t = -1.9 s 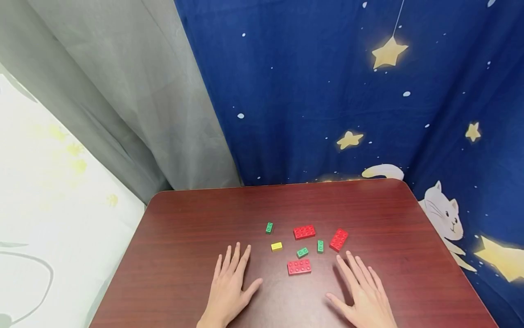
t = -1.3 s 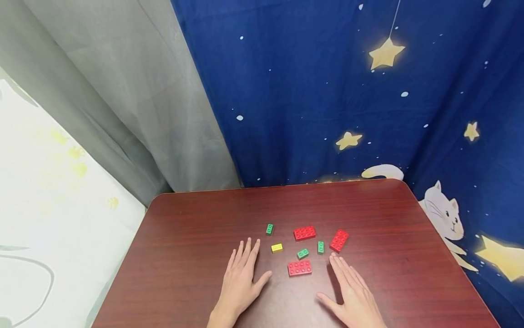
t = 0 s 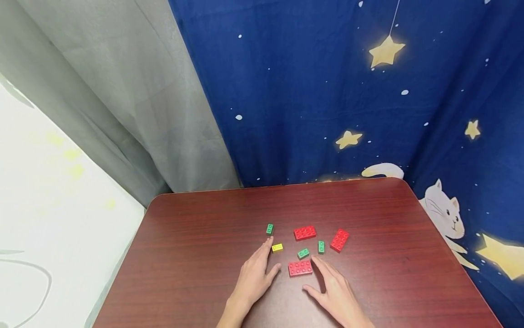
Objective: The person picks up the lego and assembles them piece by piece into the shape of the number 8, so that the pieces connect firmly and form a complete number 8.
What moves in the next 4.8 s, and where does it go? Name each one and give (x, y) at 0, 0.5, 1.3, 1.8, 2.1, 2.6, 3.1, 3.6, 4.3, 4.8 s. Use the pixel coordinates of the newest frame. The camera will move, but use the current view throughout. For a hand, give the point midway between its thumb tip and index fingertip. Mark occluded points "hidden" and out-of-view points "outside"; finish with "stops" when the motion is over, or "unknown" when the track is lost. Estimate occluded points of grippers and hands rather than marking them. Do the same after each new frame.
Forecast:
small yellow lego brick: (278, 247) (278, 247) (279, 249) (279, 249) (280, 248) (281, 249) (281, 249) (280, 250) (284, 255) (286, 259)
left hand: (271, 252) (271, 251) (273, 253) (274, 249) (274, 249) (277, 248) (278, 249) (278, 251) (281, 255) (284, 262)

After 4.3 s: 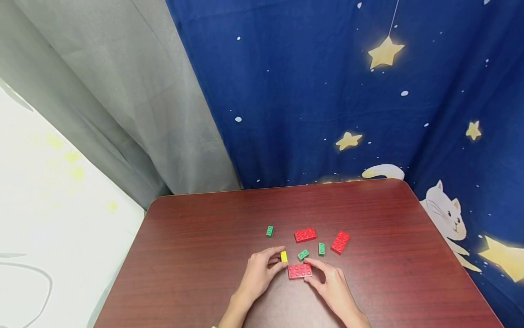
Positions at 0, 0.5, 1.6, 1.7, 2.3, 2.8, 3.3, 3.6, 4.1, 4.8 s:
small yellow lego brick: (284, 257) (287, 262) (290, 268) stops
left hand: (281, 258) (284, 264) (288, 271) stops

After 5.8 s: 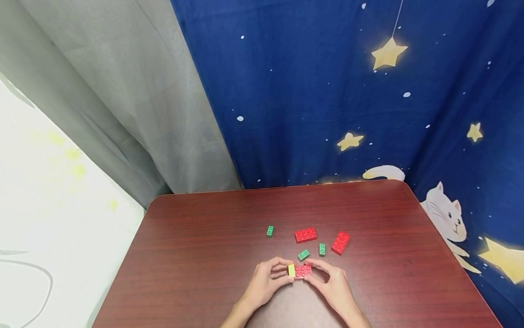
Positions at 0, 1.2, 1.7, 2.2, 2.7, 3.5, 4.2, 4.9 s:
right hand: (300, 271) (302, 255) stops

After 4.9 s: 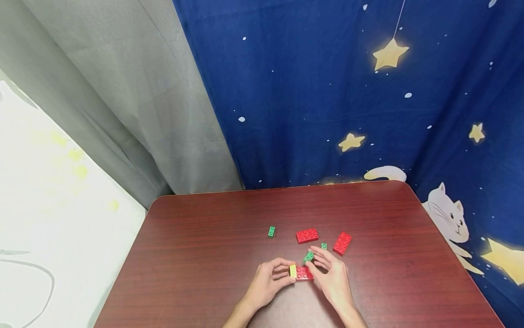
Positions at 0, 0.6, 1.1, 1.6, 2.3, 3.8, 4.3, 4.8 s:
small green lego brick: (309, 258) (312, 261) (311, 265) (311, 269) stops
right hand: (304, 256) (307, 261) (306, 266) (306, 269) (305, 272) stops

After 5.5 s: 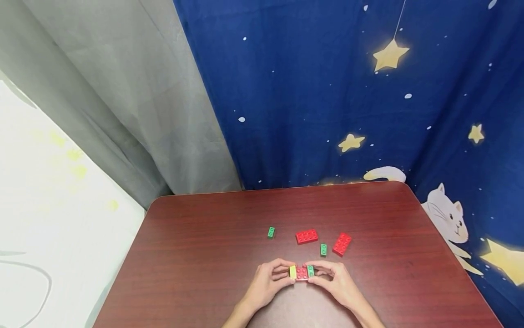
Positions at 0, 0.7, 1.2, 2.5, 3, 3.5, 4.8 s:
small yellow lego brick: (293, 272) (293, 271) (293, 272) (289, 266) stops
large red lego brick: (302, 273) (302, 273) (302, 274) (297, 268) stops
small green lego brick: (311, 271) (311, 271) (312, 272) (306, 266) stops
large red lego brick: (307, 237) (307, 237) (307, 237) (307, 237) (307, 236) (307, 236) (298, 245)
left hand: (292, 275) (292, 274) (289, 256) (298, 236) (299, 238) (299, 237) (288, 244)
right hand: (303, 274) (304, 274) (304, 273) (296, 268) stops

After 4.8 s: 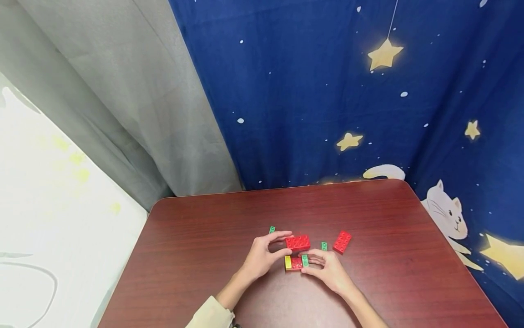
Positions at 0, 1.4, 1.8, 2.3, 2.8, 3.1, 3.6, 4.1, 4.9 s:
large red lego brick: (298, 243) (296, 260) stops
left hand: (288, 243) (287, 261) stops

